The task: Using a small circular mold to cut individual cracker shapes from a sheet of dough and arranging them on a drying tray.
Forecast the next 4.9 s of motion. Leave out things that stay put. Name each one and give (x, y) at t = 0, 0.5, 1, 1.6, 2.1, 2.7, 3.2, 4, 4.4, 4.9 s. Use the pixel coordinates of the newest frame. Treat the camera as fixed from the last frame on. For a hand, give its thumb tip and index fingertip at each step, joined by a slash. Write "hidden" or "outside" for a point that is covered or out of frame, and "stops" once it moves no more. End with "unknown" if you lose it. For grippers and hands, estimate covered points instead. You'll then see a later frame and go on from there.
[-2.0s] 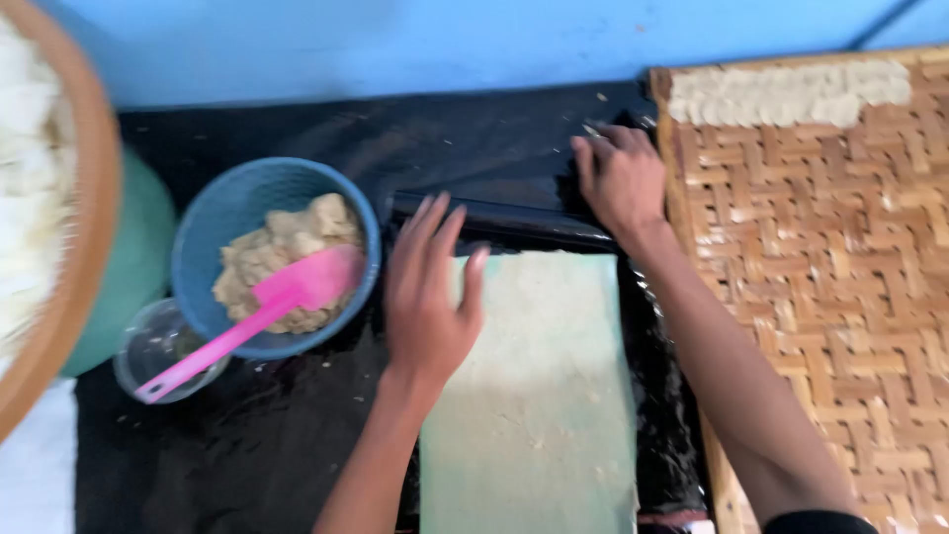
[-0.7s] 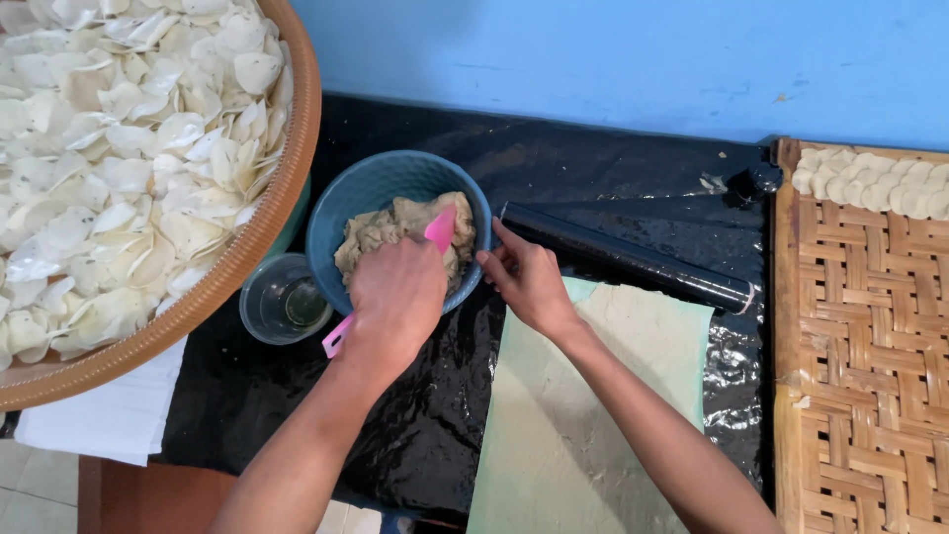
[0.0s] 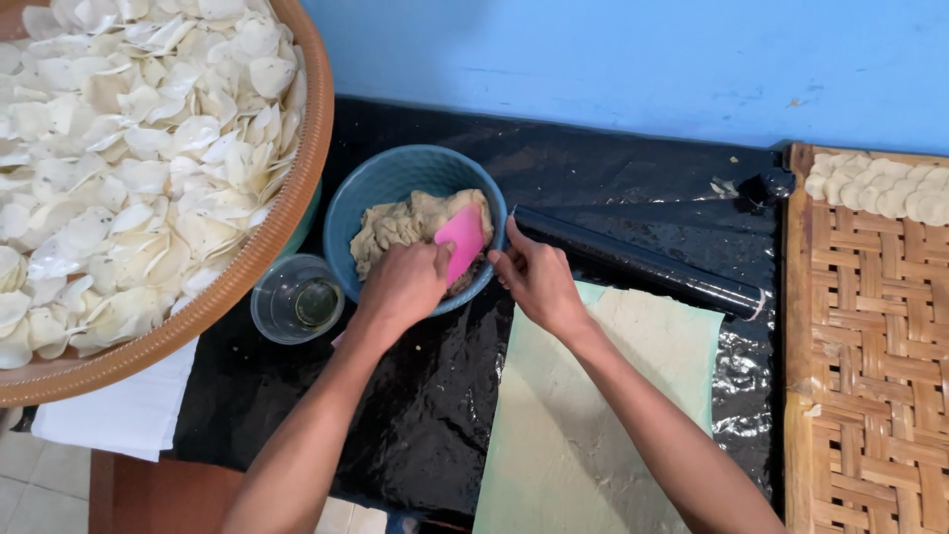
pink spatula: (427, 271) (432, 276) (443, 288) (466, 323) (440, 300) (420, 268) (418, 266) (428, 272) stops
black rolling pin: (638, 266) (638, 266) (638, 266) (638, 266) (638, 266) (638, 266) (638, 266) (638, 266) (645, 275) (657, 223)
small piece of dough: hidden (493, 228) (510, 245) (512, 259) (586, 235) (584, 316) (574, 313) (616, 327) stops
green plastic sheet with flattened dough: (601, 420) (601, 420) (601, 420) (601, 420) (601, 420) (601, 420) (601, 420) (627, 454) stops
left hand: (451, 244)/(440, 273) (443, 258)/(429, 283) (452, 281)/(442, 289) (482, 310)/(464, 328) (448, 294)/(437, 312) (440, 272)/(418, 257) (466, 279)/(449, 260) (558, 355)/(537, 354) (566, 272)/(592, 243) (598, 259)/(601, 218)
right hand: (491, 254)/(504, 213) (490, 256)/(516, 209) (507, 251)/(516, 219) (506, 266)/(511, 252) (585, 248)/(599, 224) (581, 326)/(591, 305) (576, 330)/(578, 315) (734, 367)/(759, 357) (701, 297)/(713, 269) (632, 337)/(629, 325)

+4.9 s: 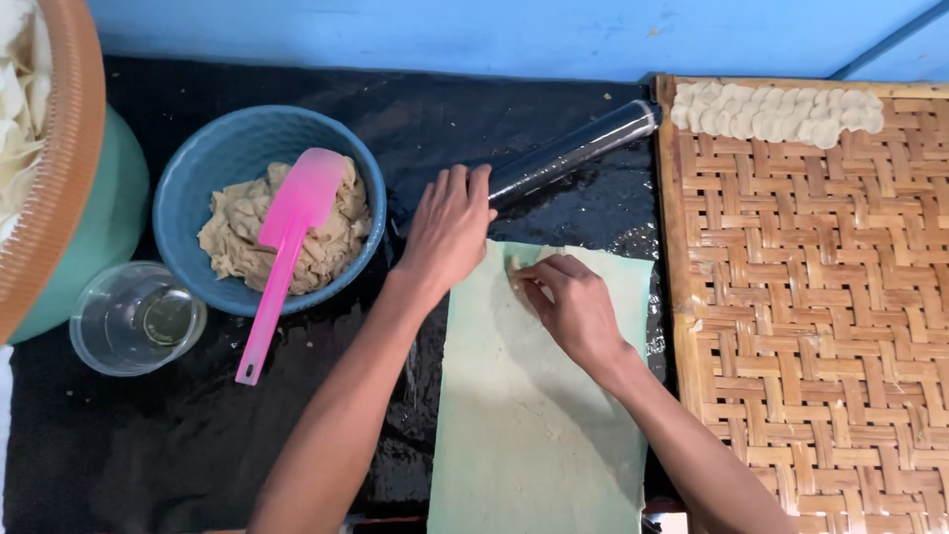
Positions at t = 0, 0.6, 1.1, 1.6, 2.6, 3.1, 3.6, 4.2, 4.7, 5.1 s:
black rolling pin: (534, 169) (511, 264) (504, 273) (506, 300) (509, 302) (512, 257) (515, 231) (534, 186) (518, 180) (463, 217)
small piece of dough: (516, 276) (529, 295) hidden hidden hidden hidden hidden hidden hidden hidden
left hand: (486, 213)/(482, 169) (456, 294)/(474, 250) (463, 304)/(500, 257) (480, 353)/(497, 303) (517, 336)/(488, 273) (523, 227)/(493, 178) (524, 165)/(499, 134) (502, 223)/(484, 188) (488, 221)/(470, 199) (435, 277)/(430, 262)
right hand: (528, 289)/(523, 277) (558, 309)/(552, 288) (567, 254)/(576, 210) (563, 327)/(594, 267) (556, 310)/(579, 252) (549, 234)/(560, 190) (566, 156)/(578, 134) (644, 160)/(631, 150) (547, 222)/(534, 203) (517, 226)/(511, 220)

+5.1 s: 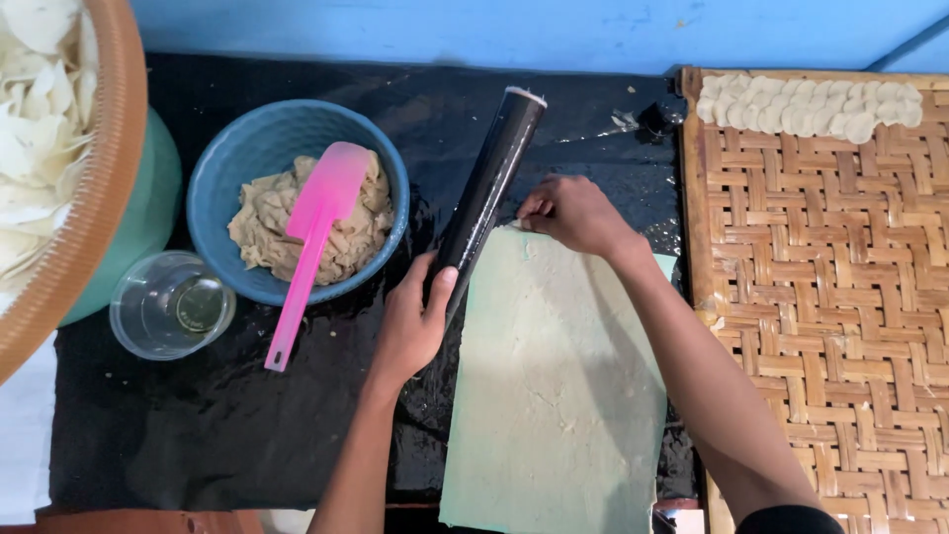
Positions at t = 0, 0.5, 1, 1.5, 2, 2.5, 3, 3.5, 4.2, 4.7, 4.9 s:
black rolling pin: (477, 211) (462, 235) (493, 234) (506, 260) (523, 248) (522, 271) (532, 256) (532, 244) (529, 273) (537, 229) (537, 214)
left hand: (449, 269)/(444, 254) (441, 274)/(438, 259) (482, 284)/(452, 245) (494, 282)/(493, 242) (525, 232)/(494, 184) (524, 289)/(494, 228) (534, 239)/(500, 182) (529, 204)/(504, 151) (526, 296)/(499, 236) (543, 197)/(512, 144) (555, 168)/(516, 113)
right hand: (531, 218)/(525, 212) (535, 260)/(541, 249) (532, 268)/(546, 264) (558, 255)/(575, 209) (567, 209)/(577, 170) (571, 270)/(586, 218) (573, 234)/(585, 185) (572, 201)/(580, 158) (570, 276)/(595, 222) (582, 207)/(599, 161) (586, 179)/(596, 135)

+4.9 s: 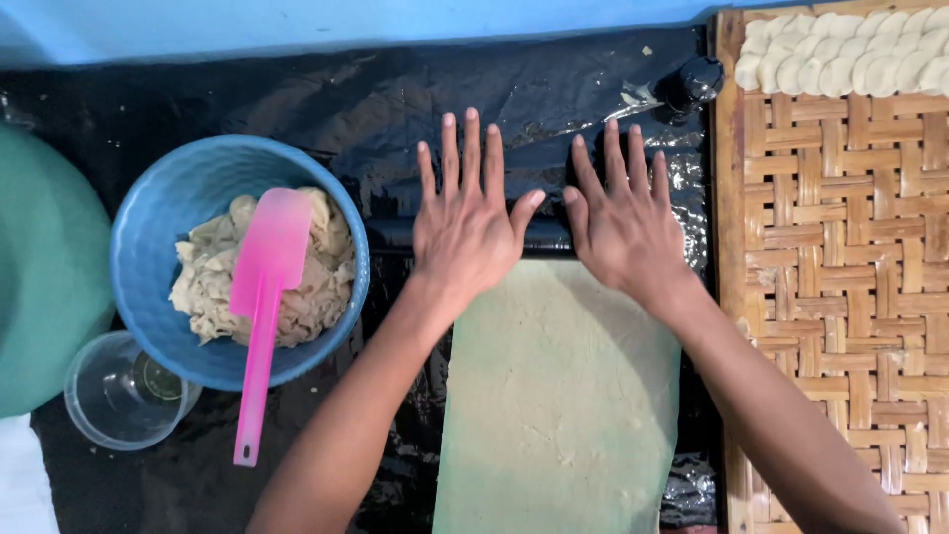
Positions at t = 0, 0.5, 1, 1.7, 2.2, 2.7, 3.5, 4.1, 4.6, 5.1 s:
pink spatula: (265, 309) (265, 309) (265, 309) (265, 309) (265, 309) (265, 309) (265, 309) (253, 300) (513, 279) (507, 258)
black rolling pin: (522, 236) (524, 214) (509, 187) (489, 182) (501, 176) (496, 167) (490, 159) (464, 177) stops
left hand: (536, 185)/(487, 121) (494, 234)/(466, 189) (452, 169)/(438, 194) (439, 162)/(428, 178) (453, 176)/(424, 197) (490, 205)/(446, 175) (487, 202)/(446, 171) (276, 304)/(239, 281) (494, 291)/(537, 256) (494, 266)/(534, 238)
right hand: (574, 192)/(584, 136) (605, 112)/(601, 94) (577, 199)/(583, 179) (511, 180)/(521, 160) (360, 272)/(356, 235) (621, 241)/(621, 231) (598, 225)/(599, 217) (653, 264)/(664, 234) (661, 294)/(649, 245) (661, 291)/(644, 241)

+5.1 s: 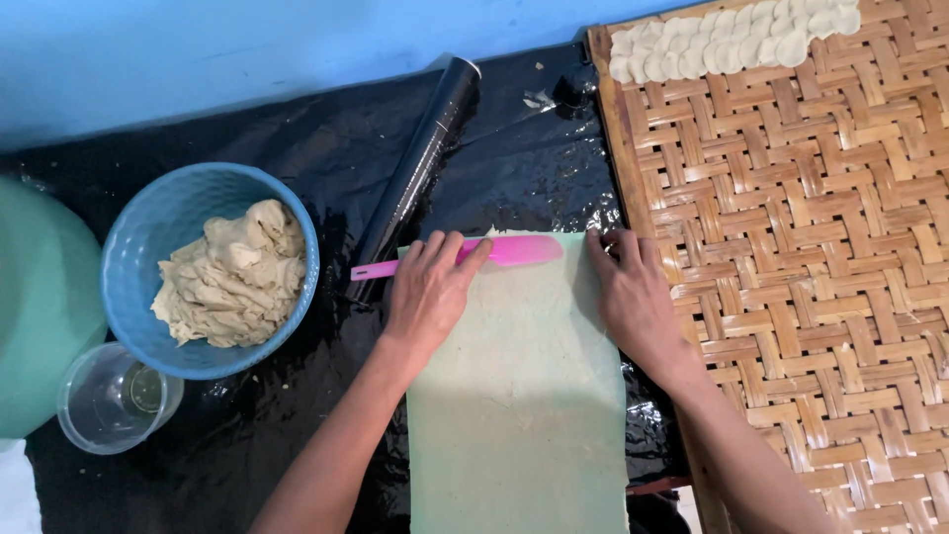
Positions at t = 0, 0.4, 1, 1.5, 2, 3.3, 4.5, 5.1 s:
pink spatula: (464, 257) (458, 223) (457, 229) (406, 316) (367, 354) (316, 412) stops
small black circular mold: (577, 86) (577, 86) (577, 86) (577, 86) (577, 86) (577, 86) (577, 86) (504, 194)
left hand: (455, 267)/(488, 236) (448, 228)/(475, 204) (455, 238)/(465, 206) (412, 320)/(407, 307) (376, 350)/(369, 343) (308, 410)/(298, 394) (403, 256)/(404, 262) (393, 267)/(400, 247)
right hand: (616, 276)/(593, 231) (614, 277)/(593, 231) (600, 259)/(597, 231) (557, 245)/(558, 242) (549, 242)/(537, 226) (291, 275)/(247, 253) (597, 188)/(613, 198) (500, 201)/(530, 164)

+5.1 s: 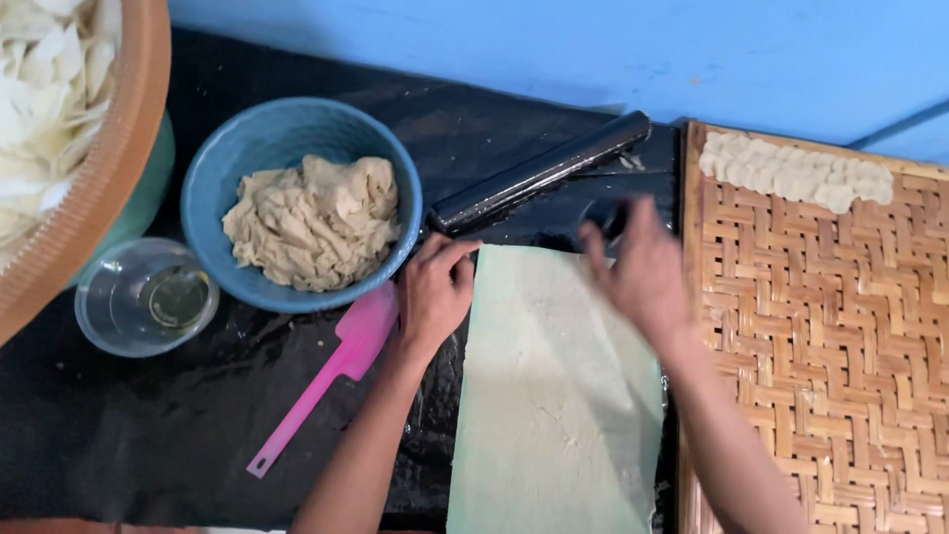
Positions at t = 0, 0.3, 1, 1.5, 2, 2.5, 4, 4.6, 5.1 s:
small black circular mold: (605, 223) (501, 268) (497, 265) (545, 274) (530, 272) (526, 270) (565, 276) (595, 272) (603, 280)
left hand: (461, 255)/(474, 239) (461, 258)/(473, 245) (467, 260)/(477, 244) (463, 262)/(477, 242) (473, 254)/(470, 253) stops
right hand: (585, 228)/(619, 204) (487, 288)/(513, 250) (481, 276)/(513, 248) (528, 288)/(557, 256) (510, 286)/(542, 259) (510, 287)/(536, 252) (549, 286)/(577, 268) (584, 282)/(607, 258) (588, 294)/(620, 270)

